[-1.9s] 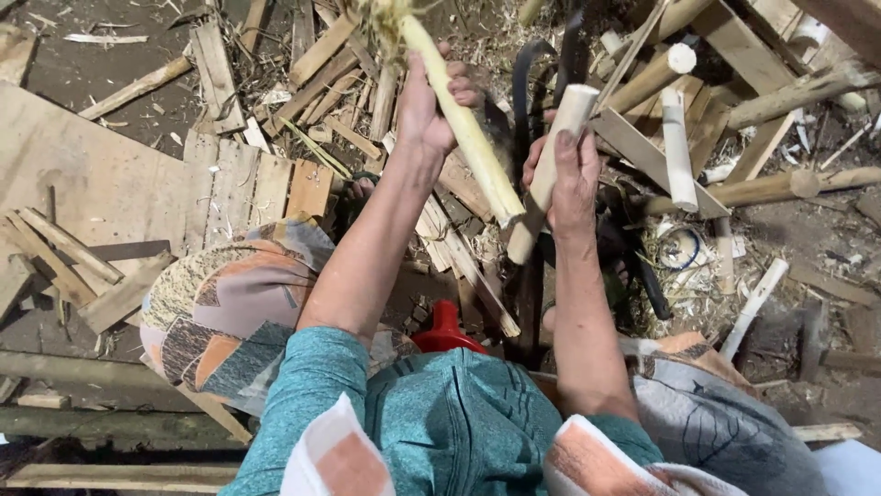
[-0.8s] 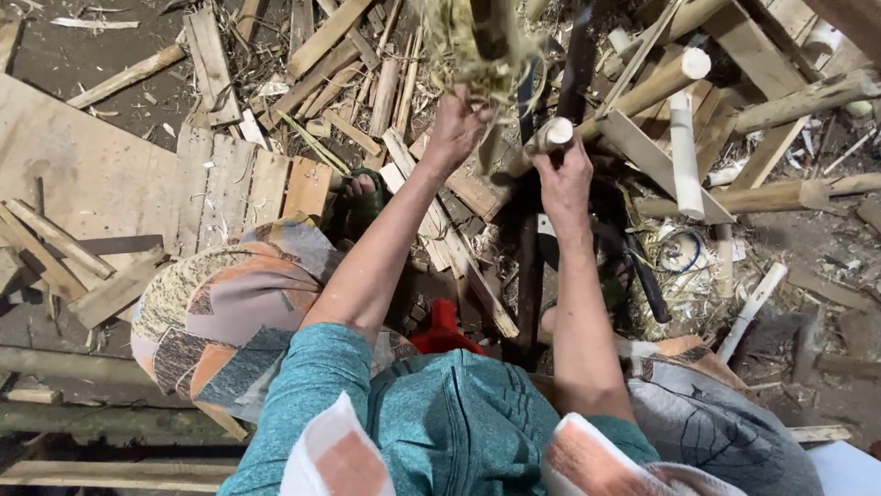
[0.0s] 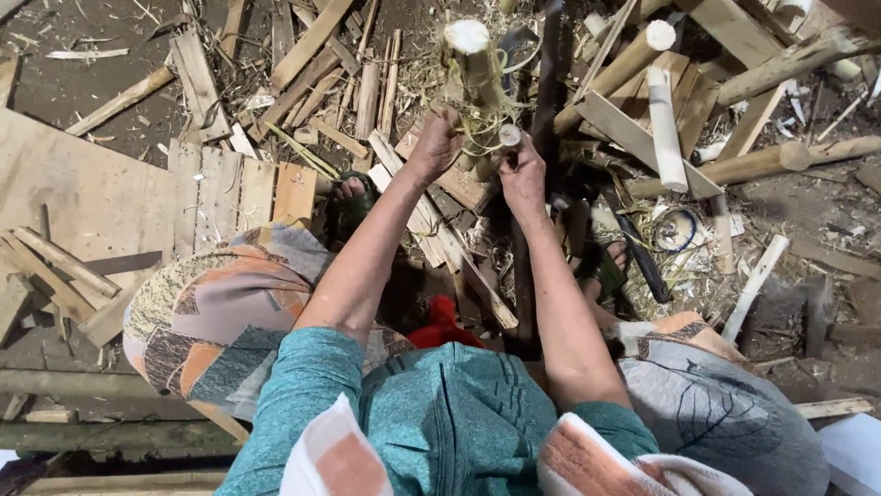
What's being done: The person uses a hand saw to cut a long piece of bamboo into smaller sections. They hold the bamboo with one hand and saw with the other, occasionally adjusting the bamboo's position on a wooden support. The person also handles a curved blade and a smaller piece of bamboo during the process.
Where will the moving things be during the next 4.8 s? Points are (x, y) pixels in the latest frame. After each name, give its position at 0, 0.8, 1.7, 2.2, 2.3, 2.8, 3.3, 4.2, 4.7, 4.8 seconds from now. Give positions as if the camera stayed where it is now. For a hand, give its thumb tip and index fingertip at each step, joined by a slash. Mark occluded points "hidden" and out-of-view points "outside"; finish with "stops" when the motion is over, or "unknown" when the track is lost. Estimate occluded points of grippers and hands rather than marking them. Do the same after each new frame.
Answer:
long yellowish peeled stick: (475, 96) (480, 90) (494, 77) (484, 61) (471, 54) (431, 93) (449, 94) (433, 122) (431, 113) (434, 112)
short pale stick: (498, 152) (498, 150) (502, 146) (500, 143) (503, 137) (488, 187) (450, 282) (422, 265) stops
hand saw: (548, 90) (548, 90) (548, 90) (548, 90) (548, 90) (548, 90) (548, 90) (511, 95) stops
left hand: (474, 132)/(473, 114) (467, 111)/(476, 117) (471, 114)/(480, 110) (495, 116)/(491, 102) (480, 96)/(465, 79) (429, 94)/(435, 100) (440, 121)/(435, 122) (436, 132)/(425, 123) (434, 109)/(436, 111) (435, 112)/(434, 115)
right hand: (495, 154)/(505, 133) (494, 158)/(503, 140) (496, 159)/(502, 137) (495, 157)/(499, 138) (497, 156)/(501, 147) (498, 167)/(498, 162) (436, 279)/(444, 238) (539, 212)/(557, 201) stops

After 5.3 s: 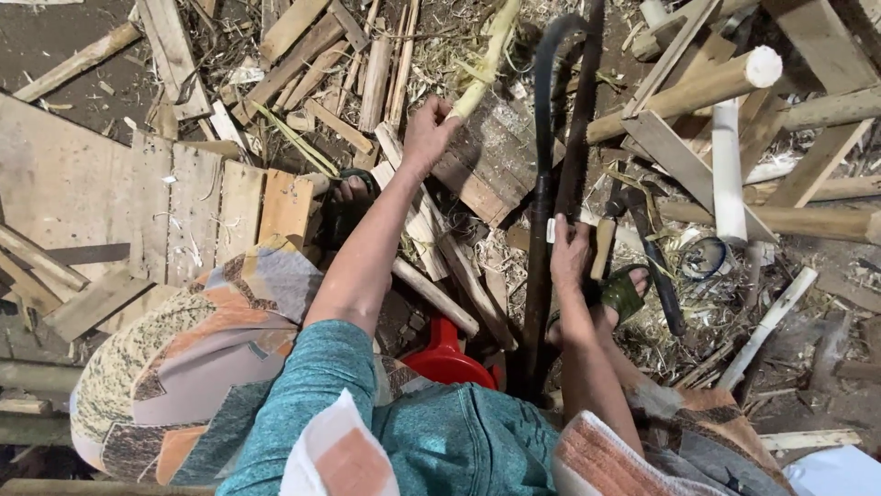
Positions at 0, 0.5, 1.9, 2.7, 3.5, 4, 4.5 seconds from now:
hand saw: (577, 145) (558, 153) (464, 157) (472, 153) (470, 140) (471, 143) (473, 134)
left hand: (461, 122)/(454, 117) (461, 114)/(452, 91) (435, 116)/(443, 98) (442, 108)/(445, 102) (427, 115)/(447, 85) (437, 100)/(444, 96) (433, 111)/(453, 87)
right hand: (559, 217)/(568, 223) (541, 242)/(554, 231) (505, 260)/(517, 241) (508, 254)/(519, 236) (505, 234)/(504, 227) (508, 235)/(501, 231) (505, 222)/(502, 211)

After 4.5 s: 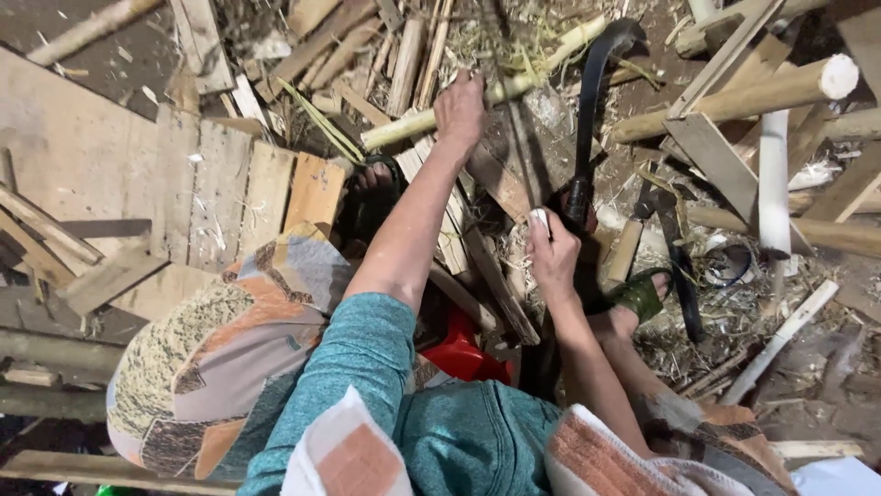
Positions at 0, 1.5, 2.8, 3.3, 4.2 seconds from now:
short pale stick: (454, 292) (452, 215) (449, 138) (446, 129) (468, 124)
hand saw: (516, 131) (591, 138) stops
left hand: (462, 95)/(484, 71) (478, 93)/(484, 89) (411, 128)/(374, 137) (415, 129)/(383, 126) (414, 133)/(386, 129)
right hand: (533, 220)/(530, 209) (493, 229)/(491, 219) (475, 142)/(468, 101) (471, 141)/(467, 94) (513, 128)/(534, 85)

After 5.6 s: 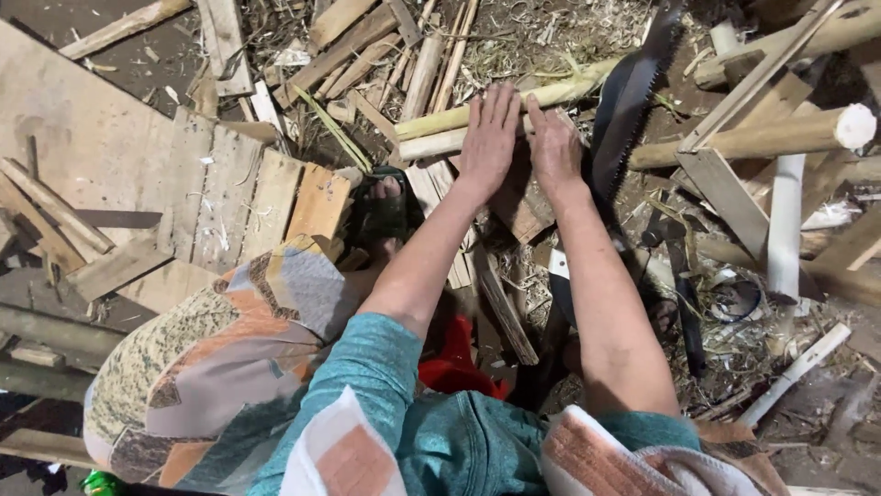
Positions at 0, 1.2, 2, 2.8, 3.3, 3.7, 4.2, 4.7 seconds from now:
hand saw: (615, 145) (613, 171) (571, 172) (548, 171) (543, 155) (544, 149) (546, 160) (540, 136)
left hand: (512, 129)/(515, 94) (509, 115)/(508, 96) (504, 116)/(506, 97) (498, 122)/(503, 103) (491, 124)/(501, 103) stops
right hand: (538, 135)/(530, 96) (563, 279)/(594, 254) (562, 289)/(584, 277) (559, 272)/(575, 255) (554, 250)/(571, 233) (555, 247)/(570, 227) (557, 262)/(570, 241) (550, 234)/(564, 215)

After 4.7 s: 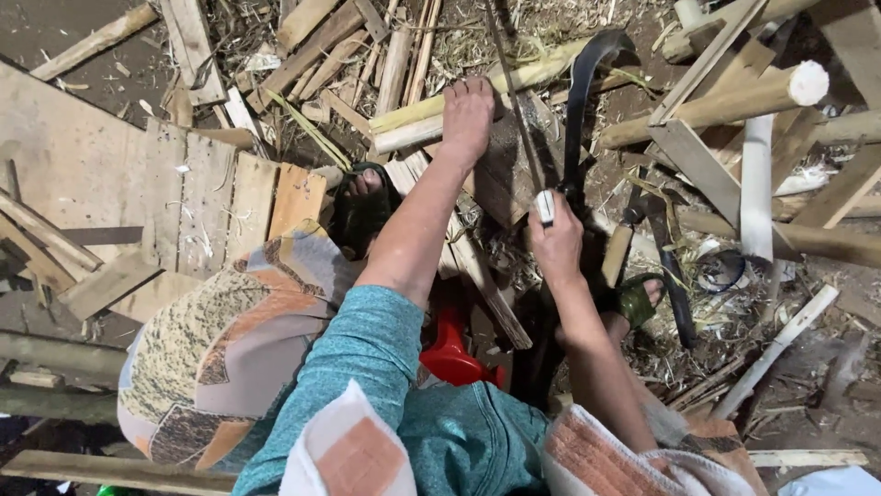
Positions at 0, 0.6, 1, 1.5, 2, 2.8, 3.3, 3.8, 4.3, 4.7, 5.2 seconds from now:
hand saw: (518, 117) (523, 128) (523, 139) (516, 130) (525, 137) (523, 141) (518, 122) (517, 122) (524, 144) (521, 141) (516, 116)
right hand: (535, 211)/(547, 191) (539, 228)/(550, 208) (542, 241)/(552, 221) (538, 233)/(549, 214) (539, 236)/(554, 217) (536, 240)/(549, 224) (533, 220)/(548, 201) (533, 221)/(544, 203) (536, 242)/(548, 225) (532, 239)/(543, 226) (530, 216)/(538, 200)

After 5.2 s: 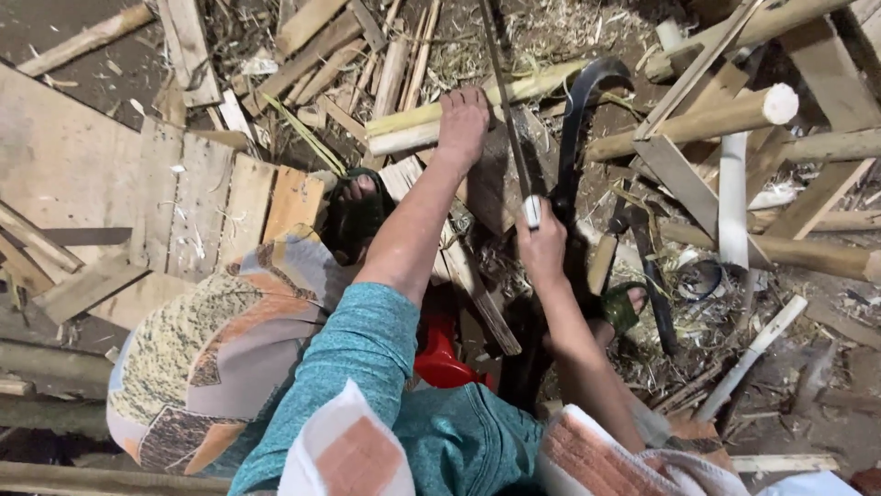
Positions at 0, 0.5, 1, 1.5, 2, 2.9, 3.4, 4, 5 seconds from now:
hand saw: (509, 121) (520, 121) (516, 141) (519, 149) (514, 133) (505, 124) (517, 148) (517, 125) (518, 152)
right hand: (522, 218)/(531, 202) (536, 219)/(549, 199) (531, 235)/(543, 218) (531, 242)/(544, 224) (526, 224)/(537, 209) (513, 217)/(528, 205) (526, 245)/(537, 230) (528, 219)/(543, 205) (528, 245)/(541, 228)

